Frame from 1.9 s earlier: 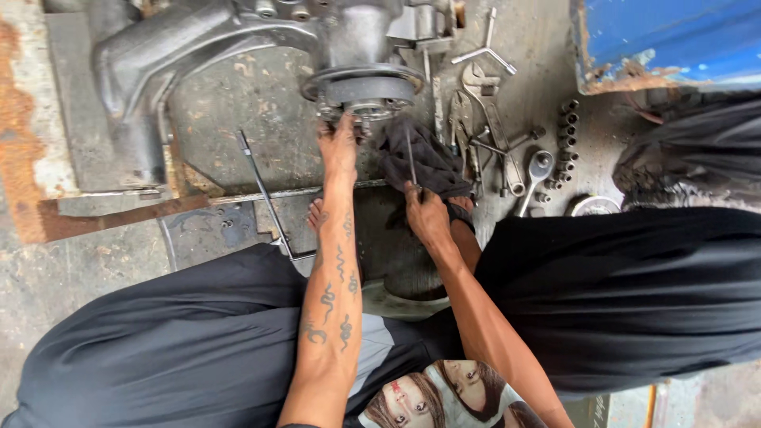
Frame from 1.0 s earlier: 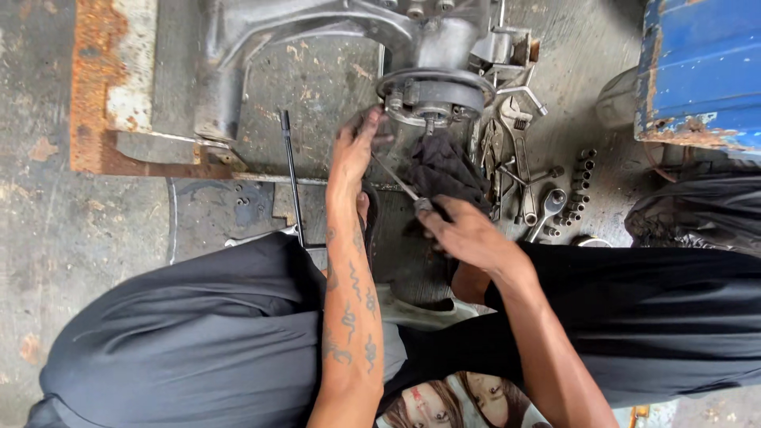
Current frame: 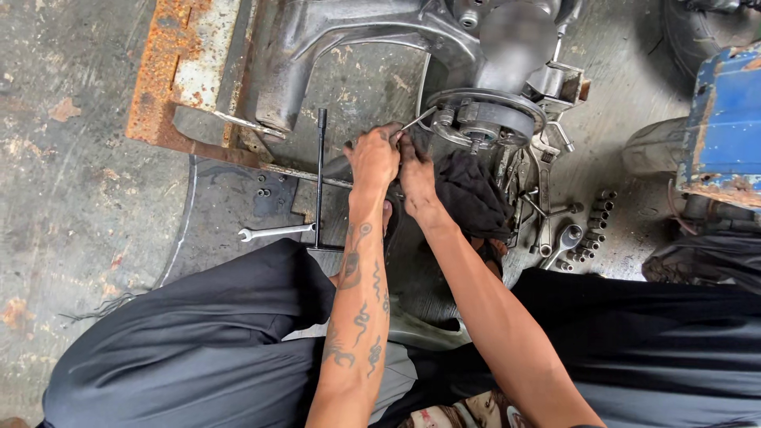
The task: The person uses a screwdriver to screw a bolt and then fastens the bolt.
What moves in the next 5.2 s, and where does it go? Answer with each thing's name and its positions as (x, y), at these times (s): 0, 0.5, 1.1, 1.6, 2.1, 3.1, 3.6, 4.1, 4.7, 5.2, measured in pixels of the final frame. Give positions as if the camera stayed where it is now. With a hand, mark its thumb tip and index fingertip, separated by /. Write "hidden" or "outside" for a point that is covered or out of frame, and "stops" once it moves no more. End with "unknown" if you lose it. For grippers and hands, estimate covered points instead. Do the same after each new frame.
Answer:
flathead screwdriver with dark handle: (388, 138) (372, 120) (376, 149) (375, 109) (376, 102) (384, 113) (387, 103) (381, 98) (381, 90) (376, 98)
left hand: (397, 134)/(404, 131) (383, 126)/(403, 116) (394, 142)/(367, 154) (407, 118)/(379, 102) (416, 117)/(365, 109) (426, 126)/(377, 123) (432, 125)/(384, 117) (404, 119)/(363, 106) (399, 103)/(363, 95) (373, 102)/(376, 95)
right hand: (399, 132)/(399, 134) (415, 110)/(404, 121) (423, 119)/(407, 121) (432, 148)/(430, 145) (419, 150)/(436, 151) (442, 154)/(449, 143) (451, 151)/(453, 140) (462, 153)/(467, 151) (460, 145)/(456, 142) (470, 149)/(461, 144)

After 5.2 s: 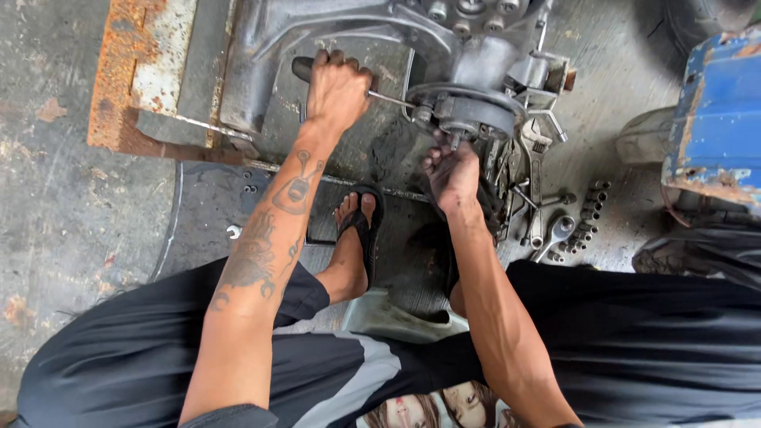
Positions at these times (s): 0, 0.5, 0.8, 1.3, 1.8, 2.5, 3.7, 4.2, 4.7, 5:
flathead screwdriver with dark handle: (357, 88) (361, 115) (376, 105) (396, 131) (397, 136) (337, 127) (484, 212) (477, 204) (496, 199) (495, 199)
left hand: (354, 92)/(356, 85) (375, 118)/(372, 113) (394, 103)/(381, 99) (409, 131)/(412, 111) (415, 125)/(417, 123) (350, 134)/(349, 126) (499, 189)/(490, 202) (496, 178)/(484, 198) (509, 169)/(493, 192) (504, 168)/(495, 184)
right hand: (455, 139)/(445, 134) (444, 147)/(439, 142) (436, 139)/(434, 139) (423, 176)/(416, 170) (396, 142)/(406, 126) (421, 188)/(426, 185) (477, 232)/(490, 235) (466, 225)/(487, 207) (484, 219)/(500, 194) (486, 216)/(501, 193)

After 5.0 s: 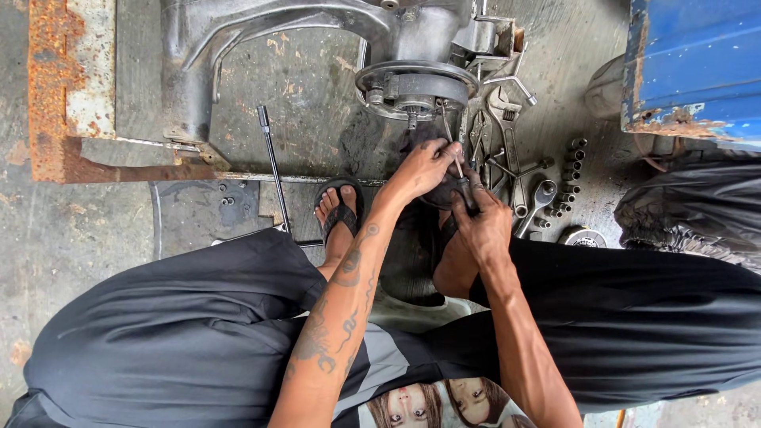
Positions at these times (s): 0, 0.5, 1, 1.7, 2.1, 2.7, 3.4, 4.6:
flathead screwdriver with dark handle: (460, 176) (443, 178) (427, 177) (423, 167) (440, 183) (438, 182) (450, 186) (411, 186)
left hand: (463, 143)/(459, 161) (441, 140)/(431, 142) (440, 143)/(439, 163) (437, 136)/(433, 155) (443, 140)/(445, 156) (447, 141)/(445, 143) (437, 146)/(435, 143) (426, 140)/(430, 150)
right hand: (454, 194)/(464, 169) (425, 193)/(438, 189) (462, 135)/(446, 152) (445, 121)/(434, 137) (436, 184)/(430, 204) (428, 187)/(423, 210) (441, 190)/(450, 203) (411, 179)/(405, 185)

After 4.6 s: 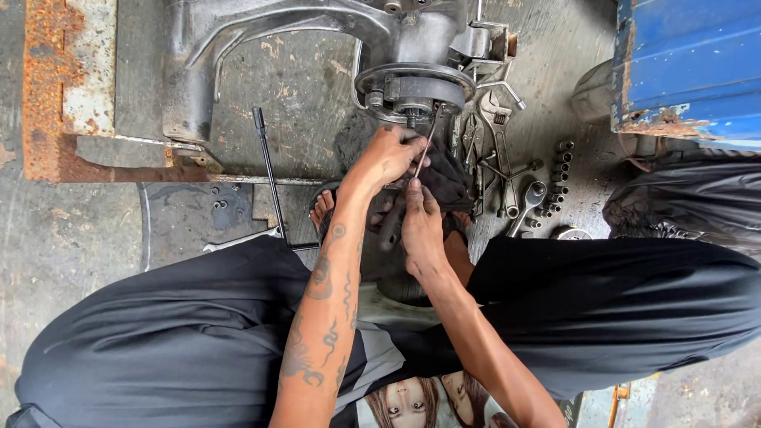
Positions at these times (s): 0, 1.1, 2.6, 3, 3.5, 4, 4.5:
flathead screwdriver with dark handle: (411, 185) (442, 176) (431, 180) (430, 174) stops
left hand: (425, 141)/(429, 150) (444, 150)/(437, 161) (448, 155)/(431, 159) (448, 145)/(434, 150) (447, 147)/(435, 151) (448, 144)/(439, 149) (450, 146)/(450, 163)
right hand: (413, 178)/(405, 185) (432, 167)/(436, 183) (425, 175)/(413, 187) (426, 172)/(414, 171) (432, 172)/(420, 166) (427, 170)/(414, 174) (429, 173)/(415, 184)

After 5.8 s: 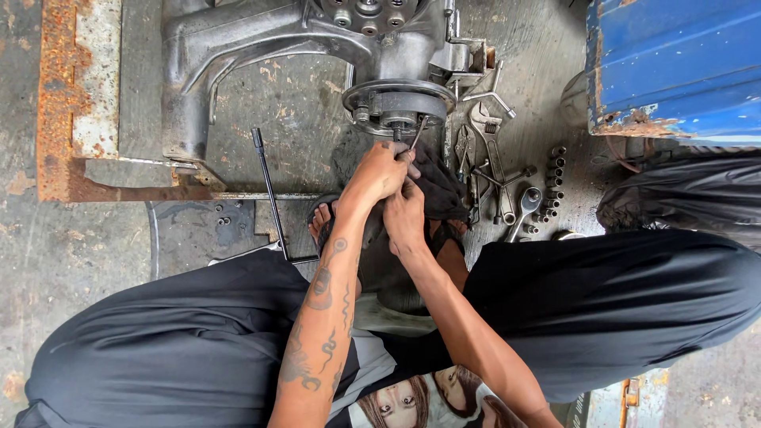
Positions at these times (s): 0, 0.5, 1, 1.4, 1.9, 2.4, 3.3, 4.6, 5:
flathead screwdriver with dark handle: (403, 172) (428, 179) (418, 175) (422, 176) (421, 182) (416, 174) (418, 167) (408, 183) (388, 187)
black rag: (438, 185) (438, 185) (438, 185) (438, 185) (438, 185) (438, 185) (438, 185) (423, 219) (413, 194)
left hand: (414, 156)/(417, 158) (429, 160)/(431, 166) (417, 158)/(413, 163) (427, 156)/(424, 155) (431, 148)/(437, 159) (420, 141)/(427, 141) (422, 133)/(431, 135) (414, 165)/(420, 176) (393, 170)/(401, 180)
right hand: (398, 168)/(380, 183) (427, 169)/(415, 198) (419, 161)/(405, 185) (426, 175)/(411, 196) (418, 183)/(399, 190) (414, 182)/(408, 167) (427, 155)/(428, 150) (437, 208)/(435, 199) (439, 188)/(436, 183)

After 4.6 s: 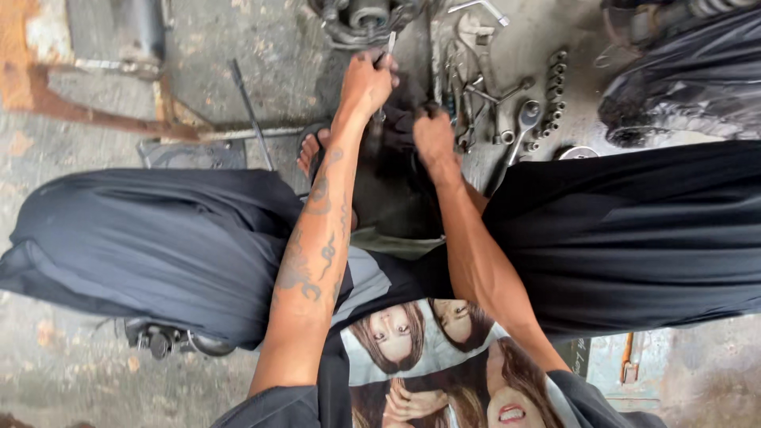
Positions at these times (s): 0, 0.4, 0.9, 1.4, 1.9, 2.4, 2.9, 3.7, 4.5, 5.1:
flathead screwdriver with dark handle: (384, 78) (365, 88) (392, 78) (400, 100) (381, 114) (394, 98) (385, 76) (390, 81) (391, 116) (388, 124)
black rag: (407, 125) (396, 101) (411, 116) (402, 159) (398, 151) stops
left hand: (388, 56)/(397, 70) (368, 66)/(378, 78) (394, 55)/(406, 70) (400, 80)/(408, 94) (386, 92)/(384, 101) (396, 78)/(393, 84) (388, 69)/(388, 86) (396, 79)/(396, 105) (397, 106)/(382, 116) (396, 111)/(379, 124)
right hand: (421, 110)/(420, 107) (423, 93)/(420, 90) (414, 94)/(402, 97) (392, 129)/(400, 137) (452, 114)/(467, 117) (417, 77)/(412, 87) (397, 27)/(384, 37) (397, 20)/(383, 35) (475, 94)/(480, 93) (430, 90)/(431, 92)

